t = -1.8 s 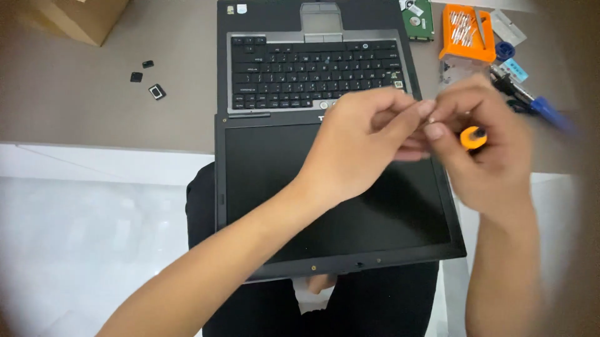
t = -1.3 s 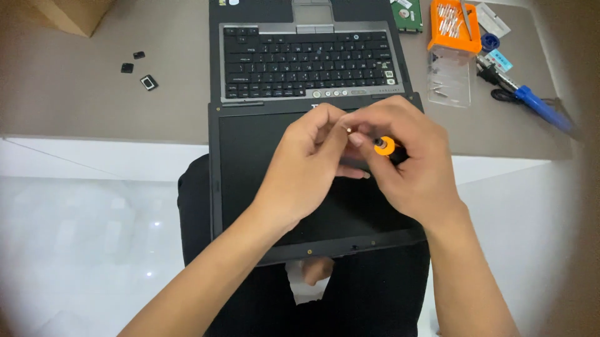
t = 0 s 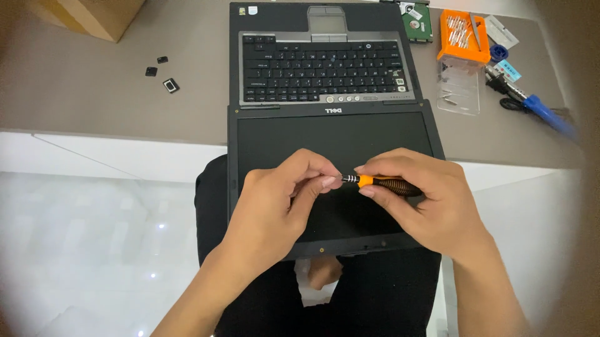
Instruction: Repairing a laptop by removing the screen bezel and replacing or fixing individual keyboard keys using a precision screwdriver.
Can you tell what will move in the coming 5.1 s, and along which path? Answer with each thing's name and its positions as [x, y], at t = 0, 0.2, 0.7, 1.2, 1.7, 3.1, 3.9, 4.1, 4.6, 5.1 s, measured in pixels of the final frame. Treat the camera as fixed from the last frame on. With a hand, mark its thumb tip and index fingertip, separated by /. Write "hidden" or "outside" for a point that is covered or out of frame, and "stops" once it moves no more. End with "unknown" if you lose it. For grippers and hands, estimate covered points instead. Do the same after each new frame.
orange and black precision screwdriver: [380, 183] [382, 189] [377, 230] [359, 232] [357, 236] [338, 232] hidden hidden hidden hidden
short metal screwdriver bit: [338, 179] [336, 184] [333, 250] [323, 249] [322, 251] hidden hidden hidden hidden hidden
left hand: [322, 180]/[333, 179] [335, 190]/[335, 184] [305, 226]/[316, 223] [302, 232]/[320, 224] [301, 231]/[321, 225] [318, 255]/[328, 229] [321, 263]/[343, 220] [324, 263]/[336, 234] [323, 266]/[336, 240] [320, 261]/[336, 240]
right hand: [363, 189]/[359, 174] [364, 190]/[356, 183] [351, 248]/[352, 246] [330, 247]/[343, 247] [331, 250]/[341, 249] [323, 250]/[359, 221] [348, 249]/[361, 255] [354, 247]/[338, 250] [353, 244]/[348, 259] [359, 246]/[348, 260]

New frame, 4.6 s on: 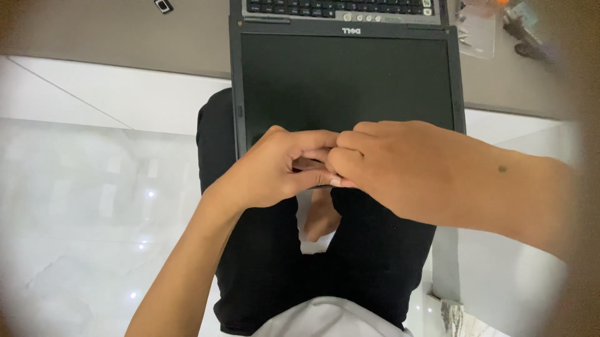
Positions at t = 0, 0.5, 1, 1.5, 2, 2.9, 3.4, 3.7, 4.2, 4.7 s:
orange and black precision screwdriver: hidden hidden hidden [341, 179] [342, 179] [342, 180] [346, 181] [342, 178] [408, 127] [408, 116]
left hand: [344, 184]/[358, 159] [341, 179]/[359, 158] [351, 190]/[366, 162] [328, 242]/[341, 225] [311, 174]/[341, 191] [311, 172]/[344, 175] [313, 172]/[346, 184] [314, 172]/[347, 177] [319, 174]/[342, 187] [317, 174]/[348, 179]
right hand: [370, 171]/[364, 187] [377, 173]/[365, 187] [353, 188]/[377, 192] [335, 187]/[386, 183] [336, 174]/[377, 181] [398, 160]/[383, 189] [346, 178]/[389, 172] [401, 168]/[373, 184] [407, 136]/[388, 125] [407, 124]/[399, 118]

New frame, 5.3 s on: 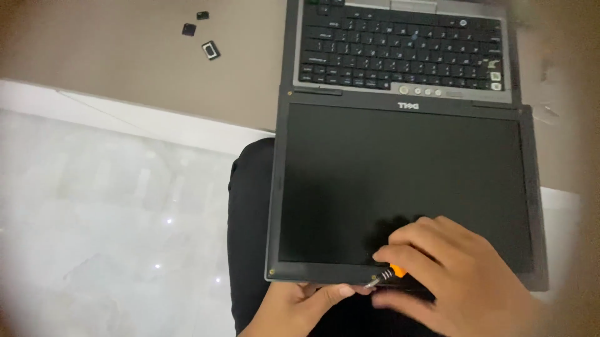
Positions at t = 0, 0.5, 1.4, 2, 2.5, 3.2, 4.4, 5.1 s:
Dell laptop: [408, 104] [412, 110] [400, 110] [387, 113] [380, 118] [372, 122] [369, 118] [393, 68]
orange and black precision screwdriver: [398, 270] [440, 294] [426, 233] [310, 261] [304, 259] [269, 270] [350, 233] [426, 123]
short metal screwdriver bit: [372, 283] [408, 313] [405, 243] [269, 276] [266, 276] [261, 276] [332, 237] [397, 124]
left hand: [353, 281]/[368, 273] [366, 294]/[377, 291] [281, 309]/[281, 319] [247, 279]/[277, 273] [246, 284]/[272, 282] [245, 284]/[273, 280] [237, 265]/[255, 274] [289, 115]/[279, 78]
right hand: [373, 300]/[380, 258] [414, 281]/[398, 279] [400, 242]/[393, 227] [295, 263]/[278, 270] [281, 266]/[283, 269] [287, 258]/[269, 266] [345, 232]/[330, 229] [412, 126]/[392, 120]

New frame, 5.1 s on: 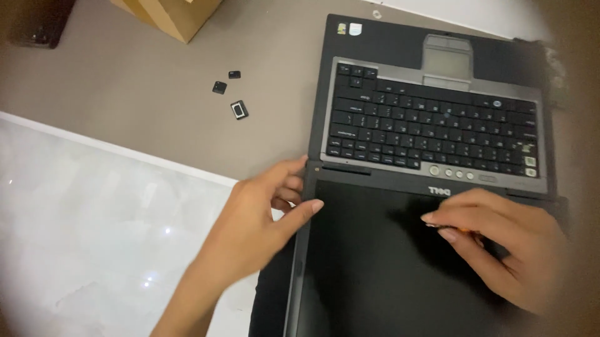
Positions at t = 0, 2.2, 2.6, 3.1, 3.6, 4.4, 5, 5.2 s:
Dell laptop: [438, 187] [461, 115] [472, 125] [466, 121] [468, 117] [472, 127] [461, 141] [459, 147]
orange and black precision screwdriver: [464, 232] hidden outside outside outside outside [598, 216] [596, 224]
short metal screwdriver bit: [431, 225] hidden hidden hidden outside outside [596, 200] [594, 208]
left hand: [317, 204]/[307, 158] [327, 161]/[302, 178] [337, 143]/[301, 163] [345, 130]/[336, 133] [361, 174]/[335, 98] [352, 180]/[322, 120] [345, 179]/[310, 141] [341, 180]/[298, 161]
right hand: [448, 231]/[426, 220] outside outside outside [565, 188]/outside [569, 197]/outside [557, 203]/outside [560, 210]/outside

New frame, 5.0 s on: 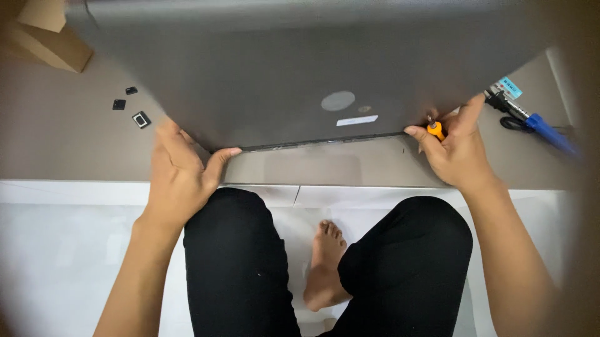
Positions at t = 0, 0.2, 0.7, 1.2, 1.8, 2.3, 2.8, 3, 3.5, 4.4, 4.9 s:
Dell laptop: [323, 98] [324, 103] [325, 108] [283, 149] [212, 171] [224, 137] [227, 143] [231, 141] [223, 118] [258, 83] [260, 82]
orange and black precision screwdriver: [435, 130] [435, 136] [439, 152] hidden hidden [194, 253] [416, 192] [400, 196] [371, 224] [311, 256] [321, 256]
short metal screwdriver bit: [430, 118] [430, 125] [431, 140] hidden hidden [165, 259] [418, 182] [394, 182] hidden hidden hidden
left hand: [234, 150]/[187, 123] [233, 153]/[185, 143] [224, 158]/[186, 138] [149, 163]/[150, 130] [133, 225]/[125, 199] unknown
right hand: [409, 130]/[450, 111] [412, 134]/[450, 100] [417, 154]/[453, 119] [374, 213]/[362, 202] [220, 257]/[214, 233] [198, 236]/[194, 216] [377, 173]/[379, 170] [371, 181]/[377, 178] [341, 205]/[356, 218] [285, 231]/[301, 237] [291, 246]/[291, 237]

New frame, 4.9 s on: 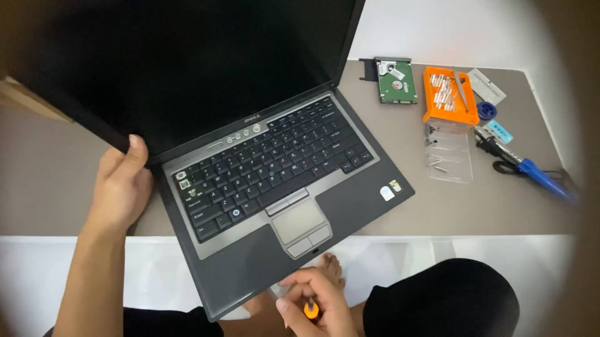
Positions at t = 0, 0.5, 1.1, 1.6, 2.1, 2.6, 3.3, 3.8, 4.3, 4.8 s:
orange and black precision screwdriver: [311, 309] [397, 252] [422, 247] [422, 123] [432, 128] [429, 104] [432, 81] [430, 77] [436, 76] [442, 77]
short metal screwdriver bit: hidden [384, 228] [433, 188] [477, 157] [459, 168] [459, 162] stops
long metal screwdriver bit: hidden hidden hidden hidden hidden hidden hidden [450, 83] [449, 86] [483, 71]
left hand: [138, 134]/[164, 117] [136, 194]/[111, 182] [442, 201]/[429, 182] [434, 125]/[437, 119] [434, 133]/[438, 134] [434, 110]/[437, 108] [433, 89]/[433, 89] [433, 85]/[435, 79] [432, 86]/[435, 81] [441, 82]/[436, 88]
right hand: [279, 299]/[279, 287] [394, 244]/[371, 236] [442, 193]/[429, 197] [484, 163]/[488, 155] [479, 171]/[474, 164] [484, 104]/[483, 98] [469, 92]/[463, 85] [460, 88]/[453, 84] [461, 92]/[455, 91] [479, 75]/[480, 73]

